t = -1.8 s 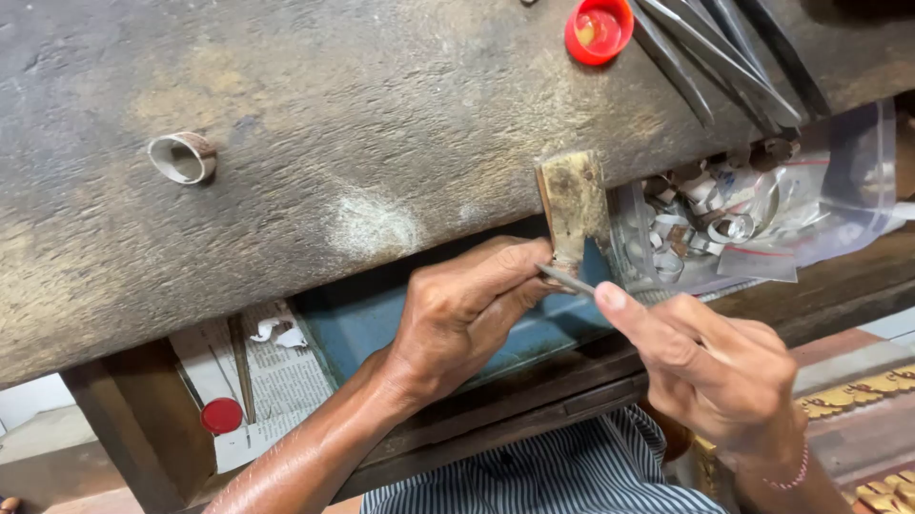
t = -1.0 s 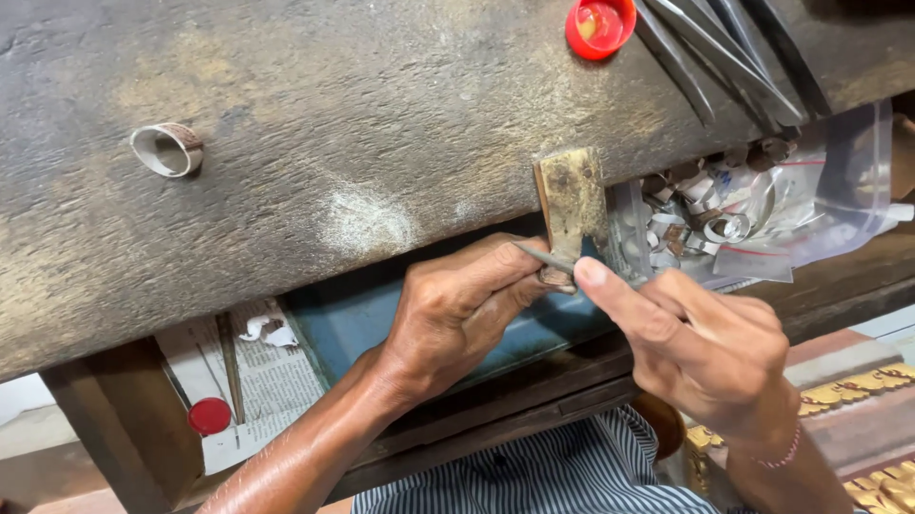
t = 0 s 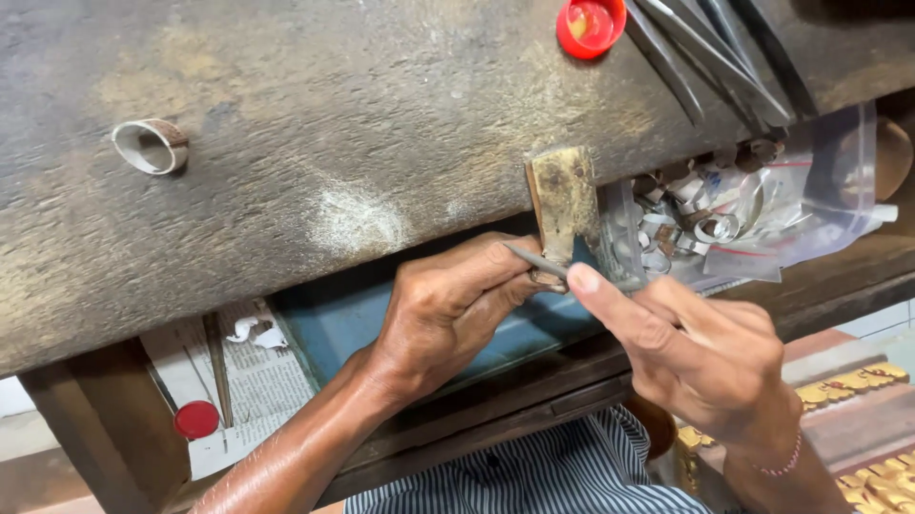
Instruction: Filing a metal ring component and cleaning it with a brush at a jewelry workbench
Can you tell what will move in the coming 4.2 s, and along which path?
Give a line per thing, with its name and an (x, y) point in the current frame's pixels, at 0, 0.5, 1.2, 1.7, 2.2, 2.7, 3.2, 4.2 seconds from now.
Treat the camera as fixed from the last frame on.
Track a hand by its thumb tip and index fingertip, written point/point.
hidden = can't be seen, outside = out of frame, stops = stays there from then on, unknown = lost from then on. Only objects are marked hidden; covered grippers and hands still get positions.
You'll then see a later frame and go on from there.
red-handled needle file: (552, 267) (553, 273) (627, 296) (614, 284) (616, 282) (626, 271) (600, 290) (586, 268)
wide silver and copper ring: (549, 277) (549, 278) (559, 279) (576, 302) (586, 306) (587, 302) (571, 298) (551, 274)
left hand: (544, 287)/(556, 273) (542, 286)/(557, 273) (546, 289)/(547, 278) (574, 335)/(588, 303) (594, 338)/(580, 311) (591, 332)/(578, 301) (566, 340)/(548, 275) (543, 282)/(541, 262)
right hand: (623, 302)/(587, 272) (639, 295)/(585, 278) (616, 322)/(625, 288) (607, 303)/(611, 284) (609, 296)/(608, 287) (619, 287)/(609, 274) (600, 303)/(600, 301) (640, 309)/(623, 273)

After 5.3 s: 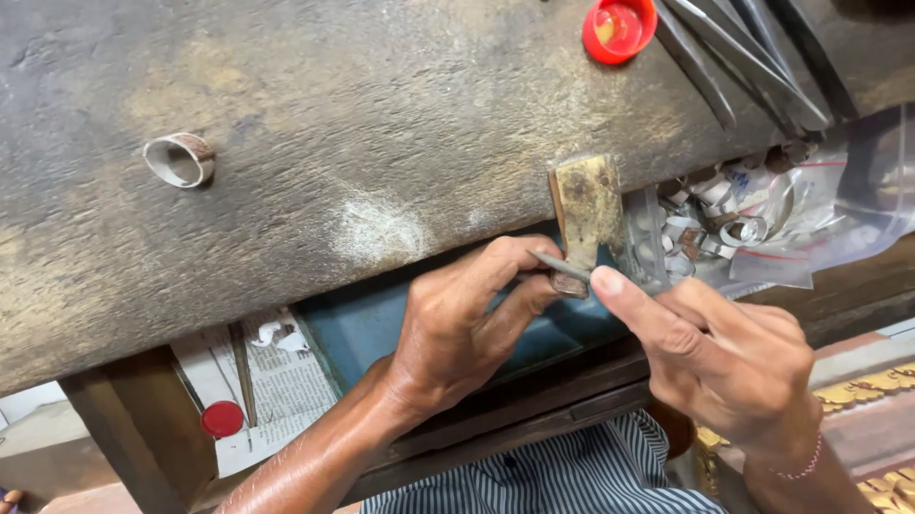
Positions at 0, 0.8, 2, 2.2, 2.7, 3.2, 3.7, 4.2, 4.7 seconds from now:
red-handled needle file: (575, 271) (587, 279) (575, 268) (588, 283) (593, 293) (582, 269) (653, 217) (546, 99) hidden
wide silver and copper ring: (569, 283) (573, 281) (571, 283) (575, 284) (574, 278) (570, 286) (574, 287) (517, 345) hidden
left hand: (562, 285)/(560, 263) (564, 288)/(558, 264) (566, 288)/(562, 272) (563, 287)/(556, 268) (561, 289)/(556, 268) (568, 290)/(557, 278) (563, 293)/(556, 273) (524, 365)/(508, 347) (510, 345)/(514, 320)
right hand: (663, 293)/(611, 277) (678, 298)/(617, 284) (649, 300)/(609, 275) (670, 306)/(622, 289) (672, 323)/(625, 300) (648, 312)/(611, 281) (709, 251)/(687, 215) (645, 126)/(564, 102) (376, 233)/(137, 237)

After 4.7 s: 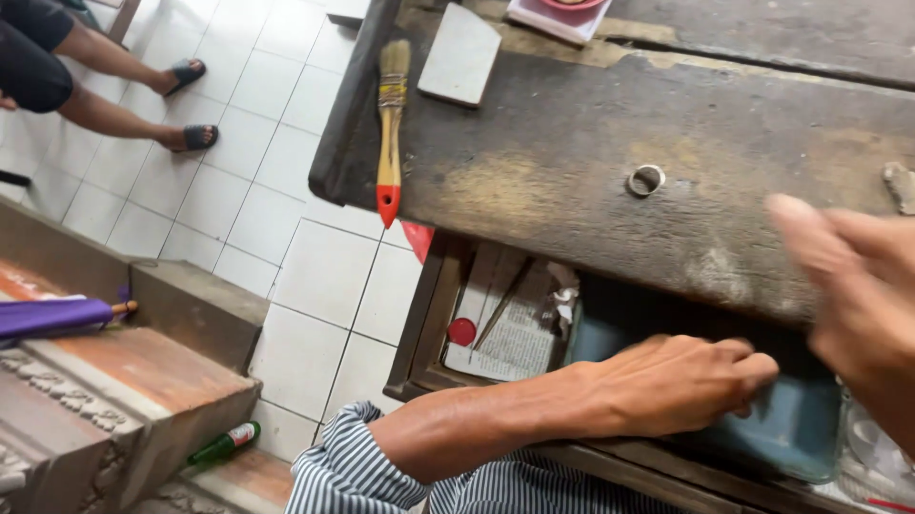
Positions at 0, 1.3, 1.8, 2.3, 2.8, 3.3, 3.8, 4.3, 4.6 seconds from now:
wooden paintbrush with red tip: (390, 133) outside outside outside outside outside outside outside outside
wide silver and copper ring: hidden (760, 382) (760, 384) (761, 381) (762, 378) (763, 375) (749, 377) (736, 378) (738, 369)
left hand: (731, 408)/(746, 391) (767, 405)/(754, 389) (775, 410)/(749, 396) (758, 412)/(749, 399) (755, 408)/(755, 390) (763, 394)/(762, 375) (754, 388)/(768, 370) (736, 394)/(755, 366) (730, 383)/(725, 353)
right hand: (823, 255)/(720, 195) outside (888, 485)/outside (871, 512)/(914, 487) (874, 503)/outside outside outside/(845, 460) (860, 460)/(841, 438) (847, 466)/(872, 455)

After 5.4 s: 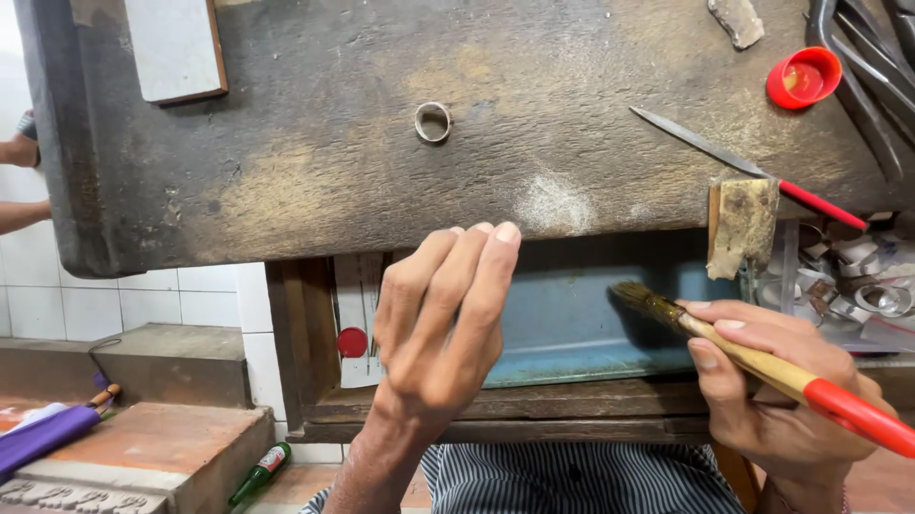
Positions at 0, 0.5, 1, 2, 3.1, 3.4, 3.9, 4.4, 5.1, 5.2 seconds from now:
wooden paintbrush with red tip: (755, 361) (748, 431) (806, 381) (768, 421) (787, 375) (786, 376) (831, 359) (614, 6) stops
wide silver and copper ring: hidden hidden (587, 320) hidden (417, 179) (406, 118) stops
left hand: (503, 254)/(509, 236) (579, 316)/(599, 300) (576, 314)/(599, 301) (594, 340)/(614, 300) (430, 205)/(393, 143) (425, 137)/(397, 74) (433, 145)/(392, 88) (433, 140)/(412, 110) (445, 181)/(452, 158) (496, 223)/(515, 208)
right hand: (699, 335)/(732, 328) (707, 397)/(653, 340) (753, 363)/(737, 296) (719, 390)/(669, 345) (752, 365)/(773, 359) (751, 362)/(771, 353) (780, 320)/(812, 288) outside outside outside

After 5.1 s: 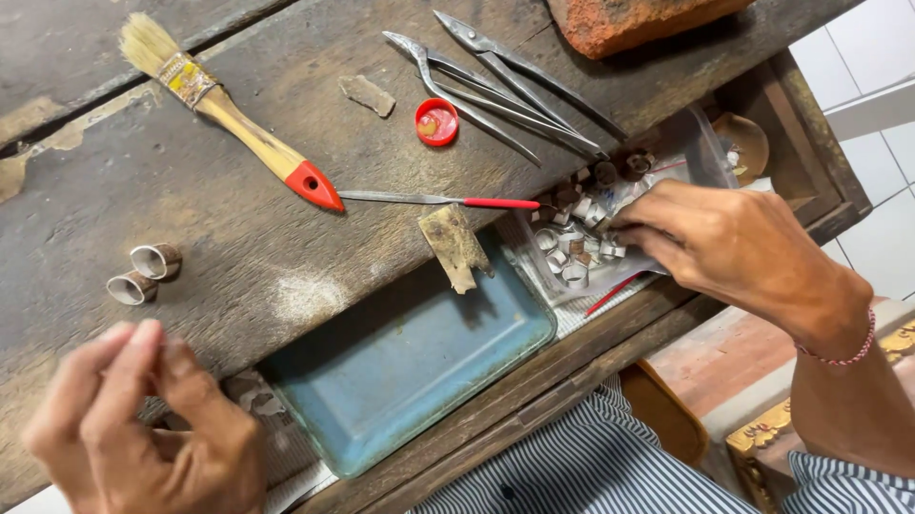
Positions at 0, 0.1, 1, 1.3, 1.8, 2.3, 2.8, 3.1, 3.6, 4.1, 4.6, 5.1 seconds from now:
wide whitish silver ring: hidden hidden (429, 338) (422, 338) (421, 342) (415, 343) (412, 337) (414, 339) (417, 339) (413, 338) (402, 343) (297, 365)
left hand: (164, 340)/(145, 325) (229, 353)/(223, 340) (419, 367)/(423, 324) (414, 364)/(415, 323) (411, 366)/(412, 326) (404, 364)/(406, 331) (404, 357)/(411, 316) (411, 365)/(420, 316) (422, 368)/(418, 318) (423, 363)/(406, 326) (414, 366)/(398, 328) (328, 387)/(287, 343)
right hand: (642, 242)/(627, 219) (639, 243)/(628, 220) (445, 355)/(455, 338) (450, 346)/(455, 334) (443, 345)/(455, 330) (443, 342)/(447, 331) (435, 345)/(441, 322) (434, 345)/(440, 320) (436, 341)/(436, 319) (441, 331)/(435, 316) (465, 350)/(444, 335) (492, 186)/(451, 197)

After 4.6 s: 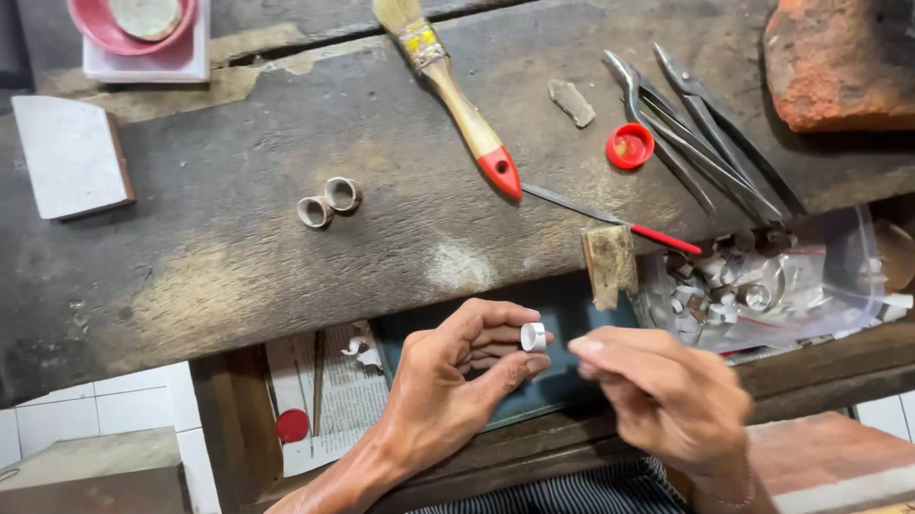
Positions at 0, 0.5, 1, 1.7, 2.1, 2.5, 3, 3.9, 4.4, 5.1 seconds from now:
red-handled needle file: (612, 218) (609, 217) (664, 255) (514, 281) (513, 281) (514, 295) (495, 308) (502, 304) (483, 304) (498, 302)
wide whitish silver ring: (533, 337) (463, 327) (438, 297) (444, 283) (449, 281) (451, 278) (449, 276) (448, 271) (444, 267) (450, 273)
left hand: (540, 362)/(533, 321) (484, 356)/(463, 303) (440, 306)/(426, 278) (453, 305)/(423, 253) (446, 296)/(433, 266) (453, 289)/(432, 272) (449, 287)/(431, 273) (449, 285)/(433, 270) (441, 282)/(432, 275) (452, 283)/(436, 274)
right hand: (608, 363)/(593, 342) (675, 218)/(631, 216) (717, 285)/(686, 244) (555, 342)/(531, 295) (552, 337)/(532, 289) (554, 352)/(536, 301) (545, 356)/(514, 313) (544, 343)/(525, 304) (533, 339)/(506, 306) (543, 344)/(519, 305)

